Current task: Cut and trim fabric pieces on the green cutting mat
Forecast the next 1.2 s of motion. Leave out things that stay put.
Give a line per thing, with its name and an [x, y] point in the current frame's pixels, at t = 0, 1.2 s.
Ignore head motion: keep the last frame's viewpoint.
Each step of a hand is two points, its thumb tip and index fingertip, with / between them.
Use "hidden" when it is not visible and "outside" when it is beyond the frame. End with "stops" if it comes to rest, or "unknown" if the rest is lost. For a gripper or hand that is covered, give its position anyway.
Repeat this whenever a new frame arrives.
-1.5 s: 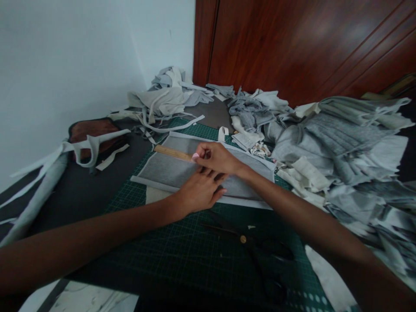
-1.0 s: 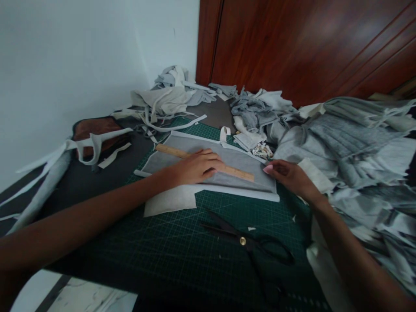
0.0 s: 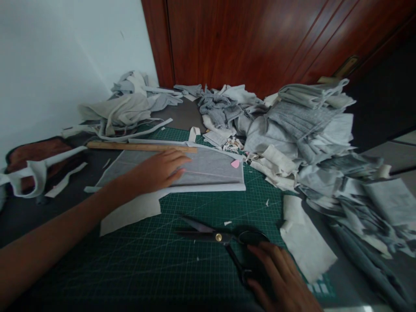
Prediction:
black tailor's scissors: [222, 238] [296, 275]
grey fabric panel with chalk line: [177, 170] [163, 181]
left hand: [183, 169]/[188, 163] [213, 238]/[213, 235]
right hand: [252, 277]/[250, 249] outside

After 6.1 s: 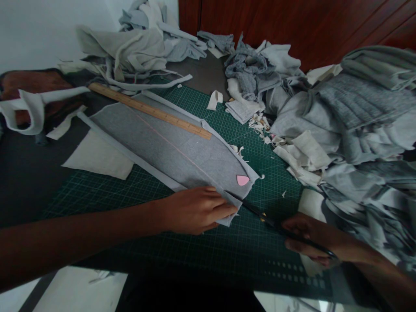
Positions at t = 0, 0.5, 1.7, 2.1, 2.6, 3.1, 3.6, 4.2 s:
black tailor's scissors: [268, 220] [271, 221] [257, 220] [257, 221] [256, 220] stops
right hand: [284, 249]/[292, 250] [298, 254]/[286, 249] [273, 252]/[272, 244] [273, 248]/[272, 245] [268, 247]/[268, 245] [261, 242]/[274, 247] [258, 243]/[273, 246] [257, 242]/[274, 247]

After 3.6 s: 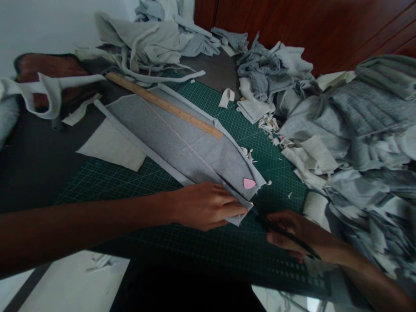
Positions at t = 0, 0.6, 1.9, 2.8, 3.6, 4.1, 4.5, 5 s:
black tailor's scissors: [260, 218] [261, 217] [262, 215] [249, 205] [248, 205] [247, 205] [245, 204] [243, 203]
left hand: [229, 221]/[246, 215] [230, 220]/[244, 215] [231, 219]/[247, 213] [241, 237]/[257, 232] [239, 237]/[254, 237] [239, 236]/[255, 240] [237, 237]/[253, 240] [238, 238]/[253, 236]
right hand: [266, 239]/[279, 244] [265, 238]/[279, 245] [273, 240]/[277, 241] [264, 230]/[259, 233] [269, 231]/[256, 234] [265, 235]/[252, 234] [260, 233]/[260, 234] [256, 230]/[258, 233]

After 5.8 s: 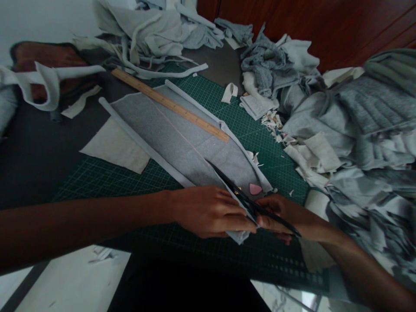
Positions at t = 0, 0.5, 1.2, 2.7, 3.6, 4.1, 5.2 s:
black tailor's scissors: [244, 198] [243, 197] [247, 196] [227, 186] [225, 186] [210, 168] [212, 165]
grey fabric panel with chalk line: [186, 142] [187, 144] [187, 144] [188, 151] [187, 153] [184, 153] [181, 155]
left hand: [239, 235]/[252, 235] [237, 236]/[250, 238] [240, 238]/[253, 246] [240, 254]/[249, 262] [238, 259]/[249, 267] [239, 262]/[252, 266] [239, 260]/[246, 268]
right hand: [254, 224]/[253, 226] [255, 224]/[254, 227] [275, 219]/[262, 226] [241, 209]/[245, 216] [246, 207]/[245, 216] [221, 187]/[239, 198] [222, 190]/[238, 188]

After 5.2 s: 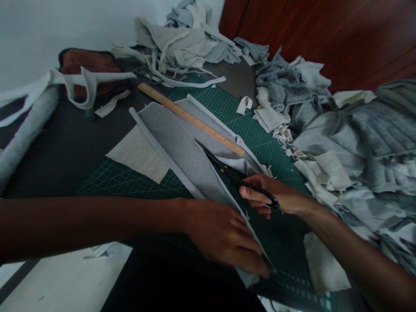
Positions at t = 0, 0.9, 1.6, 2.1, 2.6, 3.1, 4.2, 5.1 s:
black tailor's scissors: [227, 172] [224, 171] [212, 160] [211, 159] [211, 159] [212, 159] [199, 145] [199, 144]
grey fabric panel with chalk line: [196, 159] [195, 158] [194, 158] [192, 159] [191, 159] [192, 159] [189, 159] [188, 160]
left hand: [250, 269]/[255, 279] [250, 269]/[257, 276] [249, 292]/[249, 292] [249, 282]/[263, 288] [248, 284]/[260, 284] [249, 280]/[254, 283] [248, 282]/[251, 287] [248, 274]/[240, 280]
right hand: [237, 197]/[251, 197] [235, 198]/[248, 201] [220, 171]/[229, 191] [218, 173]/[231, 185] [217, 178]/[234, 183] [218, 180]/[236, 182] [203, 148]/[216, 169] [203, 163]/[223, 164]

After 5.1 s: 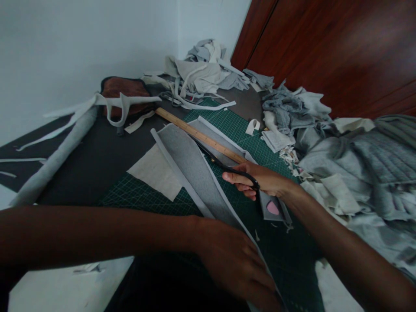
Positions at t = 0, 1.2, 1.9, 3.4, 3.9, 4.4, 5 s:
black tailor's scissors: [216, 162] [220, 160] [228, 170] [254, 184] [227, 167] [207, 157] [202, 155]
grey fabric panel with chalk line: [202, 175] [201, 175] [201, 176] [201, 191] [198, 188] [196, 183] [195, 182]
left hand: [264, 301]/[255, 308] [262, 298]/[250, 307] [249, 295]/[255, 304] [185, 145]/[177, 129] [177, 153]/[168, 131] [176, 155]/[162, 130] [177, 154]/[163, 131]
right hand: [221, 181]/[236, 181] [224, 183]/[243, 179] [243, 181]/[247, 195] [259, 213]/[268, 209] [238, 189]/[249, 185] [220, 164]/[225, 177] [217, 161]/[220, 176]

